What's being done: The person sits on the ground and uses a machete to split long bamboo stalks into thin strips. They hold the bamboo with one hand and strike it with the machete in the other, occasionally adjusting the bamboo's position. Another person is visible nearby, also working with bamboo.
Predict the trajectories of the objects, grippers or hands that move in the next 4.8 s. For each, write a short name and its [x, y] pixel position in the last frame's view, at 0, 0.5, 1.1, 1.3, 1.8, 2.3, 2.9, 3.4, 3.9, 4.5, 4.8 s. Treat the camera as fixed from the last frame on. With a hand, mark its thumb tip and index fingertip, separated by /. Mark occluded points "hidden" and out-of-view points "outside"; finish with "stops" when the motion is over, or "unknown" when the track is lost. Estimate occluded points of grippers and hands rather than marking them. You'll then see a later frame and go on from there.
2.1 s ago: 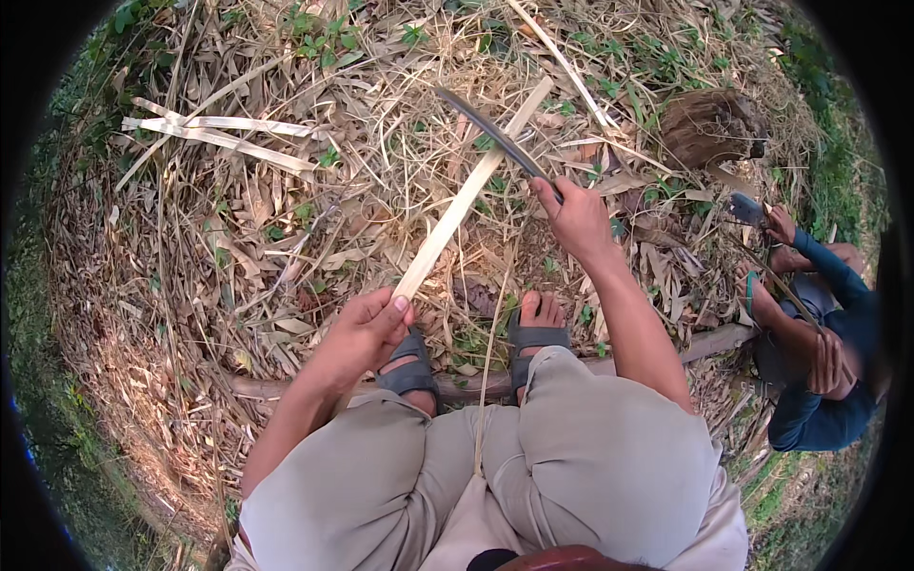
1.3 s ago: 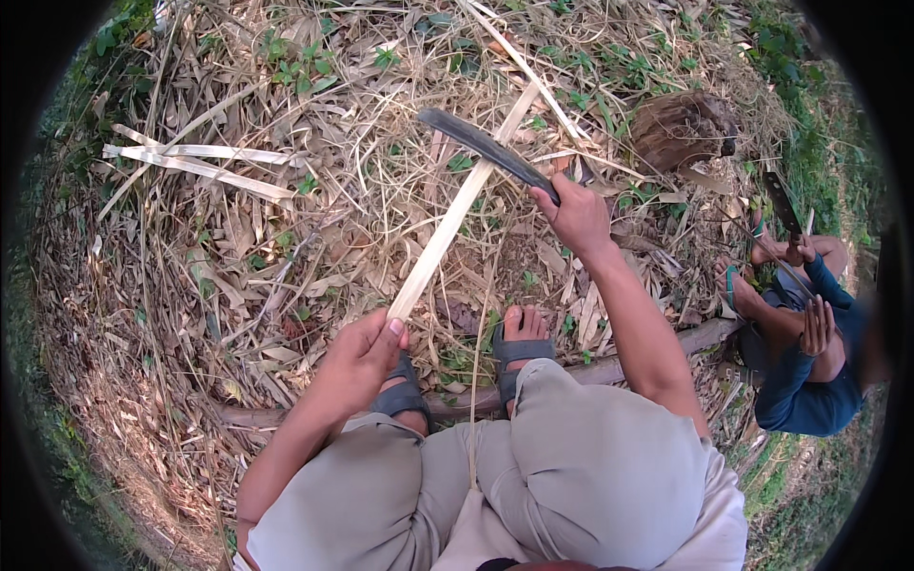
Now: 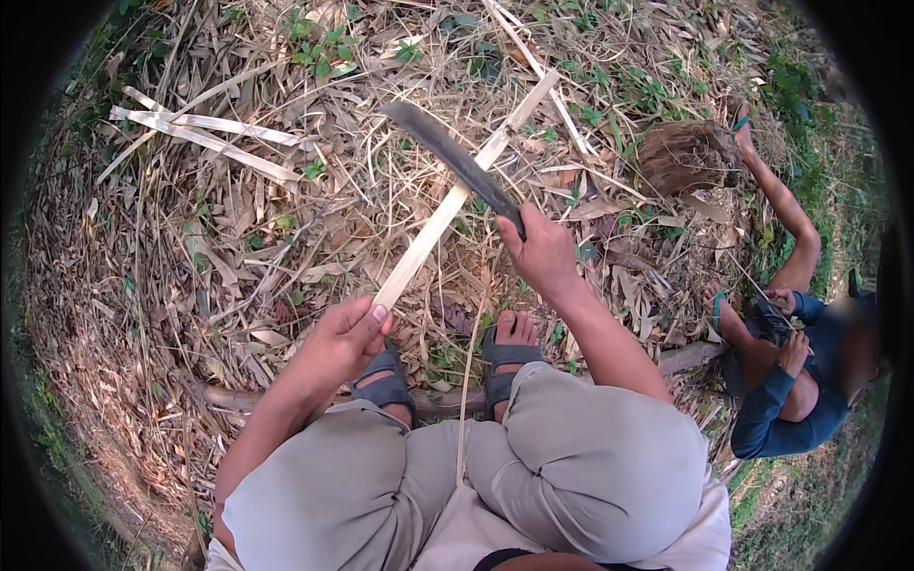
machete with orange handle: [471, 174] [524, 156] [455, 194] [539, 149] [452, 192] [478, 160] [391, 270] [393, 257] [397, 238] [372, 271] [360, 262]
long flat bamboo strip: [417, 253] [421, 269] [414, 257] [432, 272] [421, 246] [439, 258] [421, 248] [420, 234] [432, 227] [423, 241] [437, 238]
left hand: [387, 306]/[388, 334] [402, 310]/[401, 341] [389, 302]/[389, 331] [406, 313]/[404, 340] [392, 296]/[392, 323] [391, 328]/[392, 337] [408, 286]/[404, 315] [398, 282]/[407, 310] [409, 260]/[433, 271] [408, 268]/[420, 282] [410, 279]/[426, 284]
right hand: [501, 214]/[533, 219] [536, 201]/[563, 205] [504, 207]/[536, 201] [551, 185]/[576, 192] [471, 246]/[492, 236] [463, 238]/[468, 241] [431, 296]/[468, 274] [457, 300]/[485, 273] [462, 295]/[493, 266] [445, 317]/[487, 272] [437, 312]/[488, 268]

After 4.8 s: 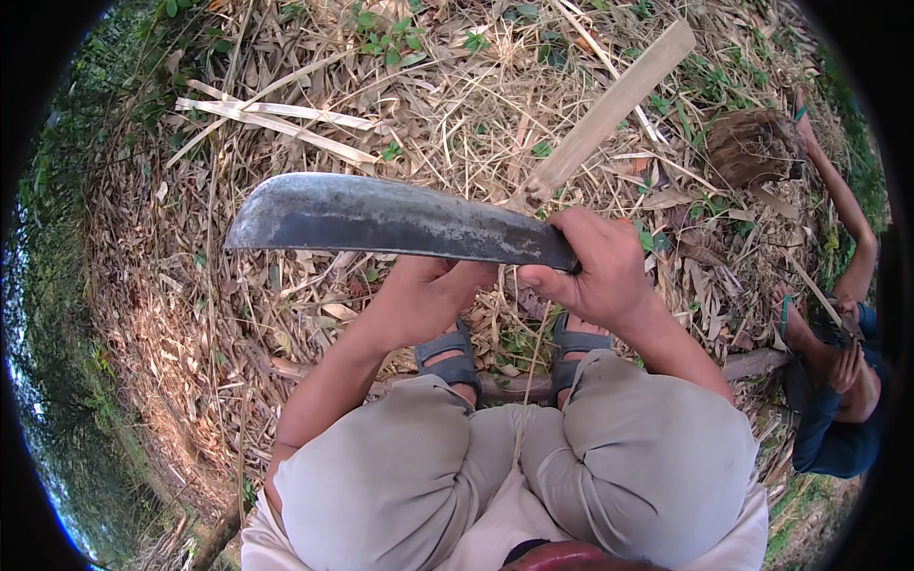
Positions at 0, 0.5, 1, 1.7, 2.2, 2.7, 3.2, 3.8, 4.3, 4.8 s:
machete with orange handle: [436, 227] [444, 241] [491, 239] [485, 214] [490, 196] [455, 216] [470, 217] [474, 216] [464, 231] [687, 86]
long flat bamboo strip: [511, 208] [515, 214] [547, 221] [473, 229] [469, 221] [481, 239] [476, 248] [484, 246] [485, 262] [568, 106]
left hand: [485, 247]/[500, 254] [491, 256]/[499, 267] [523, 267]/[527, 266] [471, 234]/[484, 258] [463, 231]/[480, 256] [487, 233]/[467, 288] [491, 233]/[488, 273] [494, 245]/[491, 272] [495, 267]/[475, 265] [556, 211]/[535, 211]
right hand: [510, 278]/[561, 240] [503, 280]/[562, 244] [539, 275]/[592, 249] [541, 270]/[570, 268] [546, 266]/[549, 285] [508, 266]/[560, 241] [520, 258]/[571, 244] [513, 257]/[552, 249] [521, 265]/[516, 226] [685, 152]/[703, 143]

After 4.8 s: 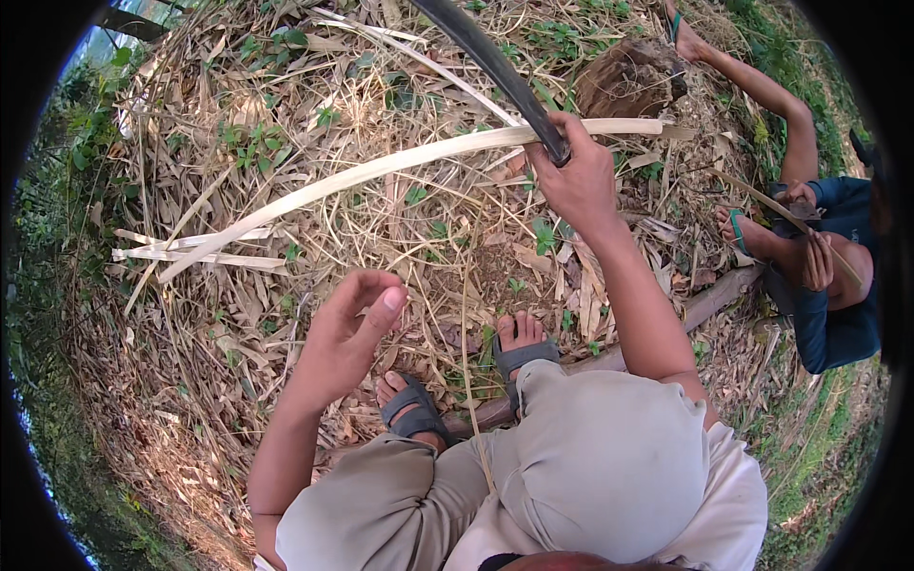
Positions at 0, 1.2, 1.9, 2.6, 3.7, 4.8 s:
machete with orange handle: [503, 74] [702, 76] [666, 96] [667, 81] [656, 94] [656, 121]
long flat bamboo strip: [393, 163] [748, 14] [769, 39] hidden outside outside
right hand: [528, 143]/[546, 123] [680, 161]/[680, 141] [667, 144]/[663, 141] [667, 122]/[658, 135] [654, 116]/[645, 142] [656, 152]/[653, 174]

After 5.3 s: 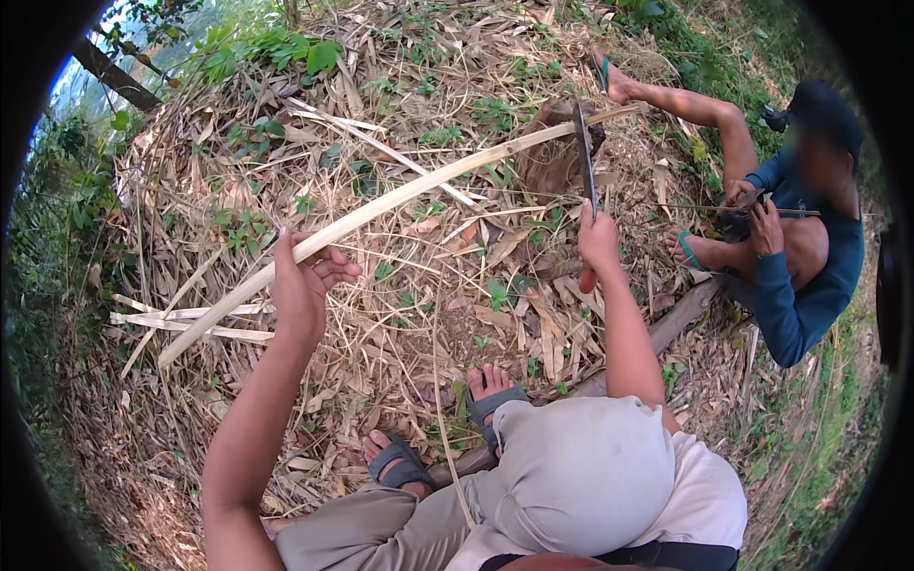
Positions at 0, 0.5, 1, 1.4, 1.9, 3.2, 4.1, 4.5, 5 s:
machete with orange handle: [588, 183] [590, 181] [598, 166] [586, 151] [599, 167] [606, 170] [560, 146] [551, 146] [544, 149]
long flat bamboo strip: [364, 214] [394, 210] [371, 65] [410, 47] [331, 55] [363, 85] [360, 121] [313, 116] [305, 132]
left hand: [283, 230]/[320, 242] [296, 248]/[325, 252] [172, 38]/[268, 65] outside/[337, 29] outside/[345, 56] [293, 3]/[370, 85] [278, 37]/[352, 150] [259, 47]/[306, 130] [268, 56]/[316, 143]
right hand: [586, 201]/[583, 226] [589, 200]/[583, 223] [591, 188]/[585, 212] [585, 181]/[583, 202] [595, 193]/[592, 210] [596, 188]/[596, 212] [575, 188]/[577, 209] [564, 180]/[573, 202] [569, 186]/[578, 201]

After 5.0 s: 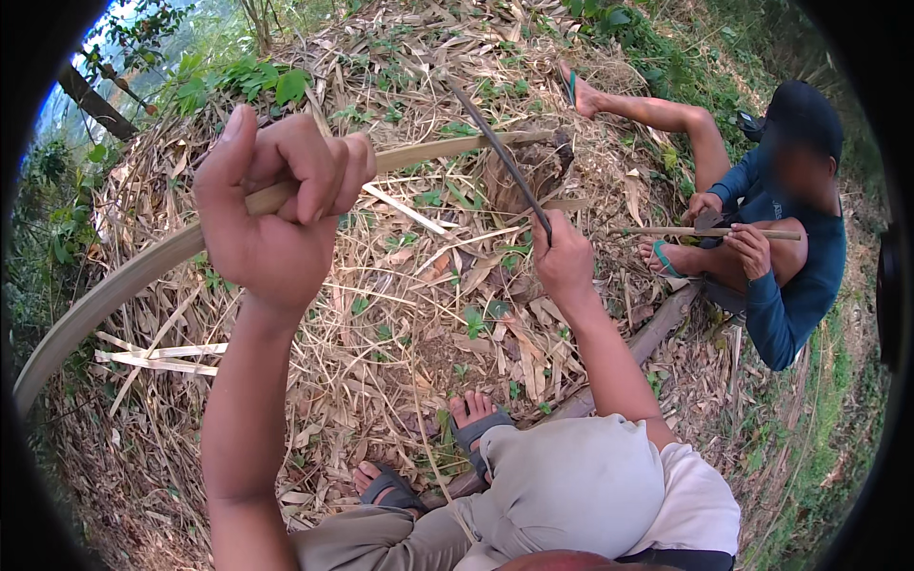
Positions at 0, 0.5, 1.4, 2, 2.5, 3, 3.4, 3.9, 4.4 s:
machete with orange handle: [517, 178] [578, 187] [468, 264] [451, 324] [457, 305] [425, 297] [412, 311] [395, 305] [396, 232]
long flat bamboo strip: [271, 197] [302, 225] [200, 306] [248, 383] [246, 351] [381, 344] [376, 370] [392, 364] [354, 300]
left hand: [229, 117]/[283, 206] [249, 148]/[311, 238] [103, 303]/[115, 328] [178, 383]/[190, 383] [169, 399]/[192, 383] [312, 411]/[358, 406] [296, 418]/[336, 400] [375, 447]/[402, 452] [336, 416]/[356, 432]
right hand: [543, 215]/[553, 228] [571, 209]/[574, 230] [468, 297]/[474, 312] [447, 344]/[445, 347] [449, 314]/[443, 324] [412, 296]/[411, 304] [406, 344]/[401, 324] [387, 327]/[383, 319] [393, 251]/[392, 255]

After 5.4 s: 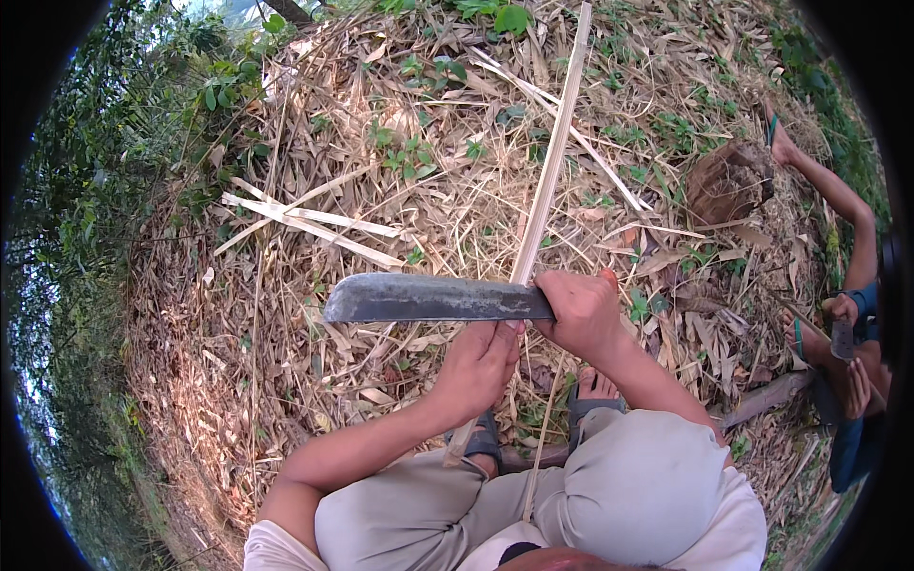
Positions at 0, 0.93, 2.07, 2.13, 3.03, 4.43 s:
machete with orange handle: [471, 300] [490, 276] [522, 240] [534, 200] [497, 256] [425, 328]
long flat bamboo strip: [534, 228] [548, 219] [535, 210] [526, 227] [483, 252] [438, 302]
left hand: [517, 325]/[518, 343] [513, 316]/[510, 347] [473, 313]/[467, 351] [466, 321]/[461, 361] [413, 359]/[409, 391] [439, 347]/[453, 359]
right hand: [537, 296]/[553, 285] [550, 274]/[570, 281] [569, 223]/[578, 221] [593, 194]/[603, 195] [548, 228]/[552, 229] [483, 361]/[454, 333]

